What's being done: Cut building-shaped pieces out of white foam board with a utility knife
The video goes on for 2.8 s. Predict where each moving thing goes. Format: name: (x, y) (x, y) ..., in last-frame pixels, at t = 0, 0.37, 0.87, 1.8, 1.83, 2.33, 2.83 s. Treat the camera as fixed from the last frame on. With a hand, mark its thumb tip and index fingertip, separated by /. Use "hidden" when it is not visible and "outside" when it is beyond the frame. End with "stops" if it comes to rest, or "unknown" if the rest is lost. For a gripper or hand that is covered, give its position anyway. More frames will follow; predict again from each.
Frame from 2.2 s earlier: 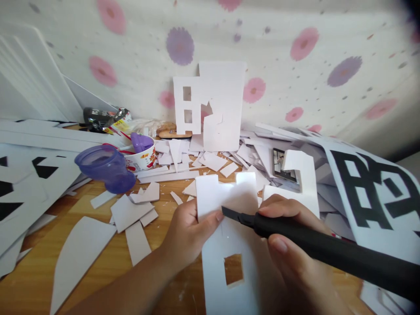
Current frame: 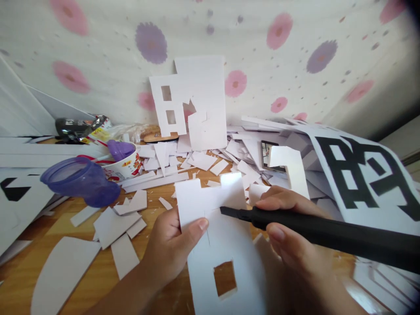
black utility knife: (318, 231) (335, 221) (308, 260) (271, 276) (270, 276) (261, 279) (296, 261)
white foam board cutout with square window: (224, 243) (221, 230) (225, 230) (219, 239) (218, 239) (214, 240) (208, 200)
left hand: (206, 217)/(200, 230) (198, 204)/(200, 205) (198, 204)/(207, 198) (200, 208)/(204, 214) (200, 208)/(203, 212) (191, 202)/(194, 208) (176, 187)/(179, 183)
right hand: (265, 223)/(263, 210) (304, 213)/(285, 202) (246, 229)/(254, 214) (233, 240)/(238, 229) (231, 240)/(237, 229) (230, 243)/(236, 237) (248, 236)/(259, 211)

